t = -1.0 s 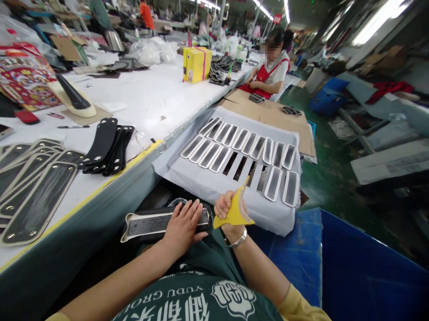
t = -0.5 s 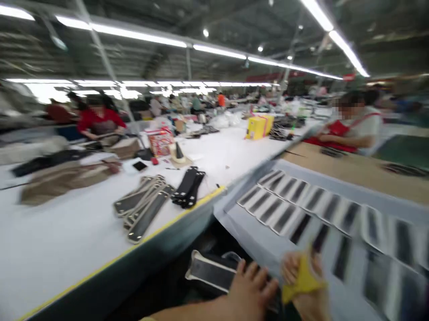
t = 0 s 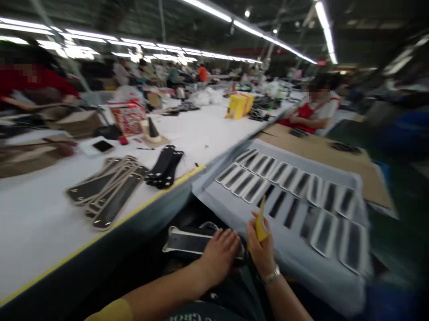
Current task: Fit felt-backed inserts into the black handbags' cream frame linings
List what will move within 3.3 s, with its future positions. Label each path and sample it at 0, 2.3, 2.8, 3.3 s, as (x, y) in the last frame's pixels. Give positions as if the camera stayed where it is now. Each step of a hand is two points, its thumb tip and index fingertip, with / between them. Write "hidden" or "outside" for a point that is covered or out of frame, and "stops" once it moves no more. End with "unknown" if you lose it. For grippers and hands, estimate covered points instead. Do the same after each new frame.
black handbag with cream-edged base insert: (198, 244) hidden (178, 231) (195, 245)
yellow plastic forked scraper tool: (261, 225) hidden hidden (230, 241)

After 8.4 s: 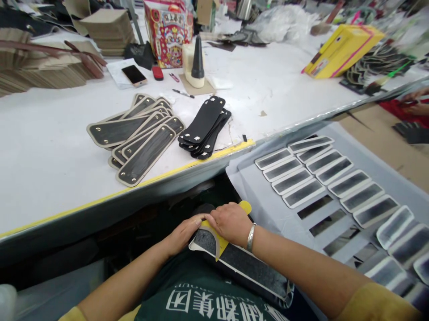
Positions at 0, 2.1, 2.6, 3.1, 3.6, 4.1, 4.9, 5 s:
black handbag with cream-edged base insert: (243, 260) hidden hidden (204, 233) (215, 246) (235, 252) (218, 251) (218, 252)
yellow plastic forked scraper tool: (223, 232) hidden hidden (220, 195) (223, 198) (207, 208) (222, 191) (217, 191)

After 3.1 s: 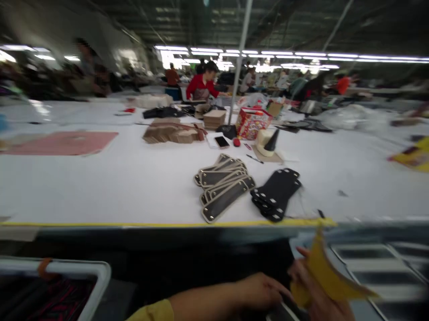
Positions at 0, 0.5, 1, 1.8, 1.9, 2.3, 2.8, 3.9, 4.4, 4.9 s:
black handbag with cream-edged base insert: (285, 313) outside outside outside outside outside outside outside hidden hidden
yellow plastic forked scraper tool: (324, 275) (329, 279) (304, 282) (319, 269) (306, 266) (286, 276) (279, 276) (283, 282) (284, 284) (285, 285)
left hand: (278, 299)/(289, 297) (271, 289)/(282, 286) (269, 290)/(279, 285) (273, 293)/(283, 290) (272, 295)/(285, 293) (273, 297)/(285, 294) (274, 300)/(285, 296) (278, 305)/(290, 300) (276, 306)/(285, 294) (280, 305)/(291, 299)
right hand: (299, 264)/(301, 250) (314, 263)/(300, 262) (290, 266)/(281, 267) (300, 256)/(297, 259) (290, 259)/(291, 263) (280, 297)/(280, 287) (280, 299)/(278, 290) (288, 303)/(283, 294) unknown

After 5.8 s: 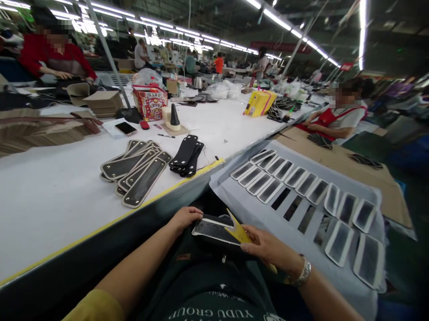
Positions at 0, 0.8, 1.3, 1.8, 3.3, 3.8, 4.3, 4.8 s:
black handbag with cream-edged base insert: (221, 234) (228, 236) (223, 225) (232, 235) (229, 234) (227, 234) (225, 234) (223, 234)
yellow plastic forked scraper tool: (244, 237) (249, 248) hidden hidden (228, 261) (223, 262) (189, 263) (182, 257)
left hand: (203, 217)/(203, 215) (208, 249)/(213, 218) (207, 242)/(212, 215) (204, 248)/(210, 216) (199, 237)/(201, 224) unknown
right hand: (241, 245)/(231, 229) (246, 258)/(239, 235) unknown

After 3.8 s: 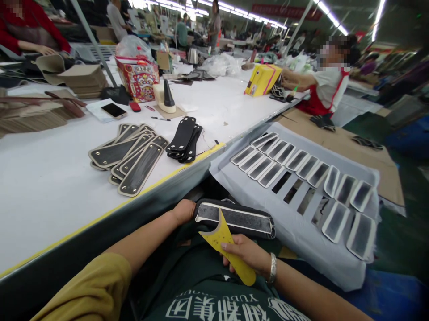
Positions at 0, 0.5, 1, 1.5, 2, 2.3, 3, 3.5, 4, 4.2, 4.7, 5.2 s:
black handbag with cream-edged base insert: (231, 220) (230, 220) (228, 220) (231, 221) (236, 223) (238, 222) (238, 224) (241, 223) (239, 222) (236, 223) (235, 220) (234, 219)
yellow plastic forked scraper tool: (229, 248) (194, 250) (187, 244) (186, 244) (186, 244) (187, 245) (197, 249) (210, 242) (223, 248) (243, 245) (233, 237) (233, 227)
right hand: (220, 244)/(222, 251) (189, 240)/(188, 247) (183, 234)/(182, 240) (185, 233)/(181, 239) (186, 233)/(181, 238) (185, 233)/(181, 238) (192, 241)/(189, 246) (203, 238)/(201, 245) (219, 240)/(214, 246) (236, 238)/(230, 241) (225, 232)/(223, 239) (225, 226)/(221, 234)

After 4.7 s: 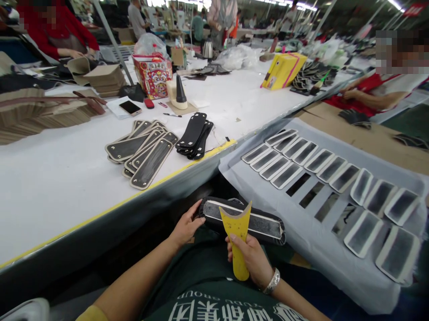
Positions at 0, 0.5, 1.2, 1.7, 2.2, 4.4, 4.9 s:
black handbag with cream-edged base insert: (241, 221) (241, 220) (231, 219) (241, 219) (232, 217) hidden hidden
yellow plastic forked scraper tool: (238, 239) (239, 228) (247, 202) (215, 190) (258, 184) hidden hidden
left hand: (205, 218)/(204, 200) (204, 216)/(201, 202) (206, 227)/(205, 204) (197, 214)/(200, 206) (208, 225)/(209, 198) unknown
right hand: (230, 233)/(228, 240) (229, 227)/(225, 234) (234, 200)/(234, 195) (207, 184)/(207, 180) (248, 177)/(244, 177) unknown

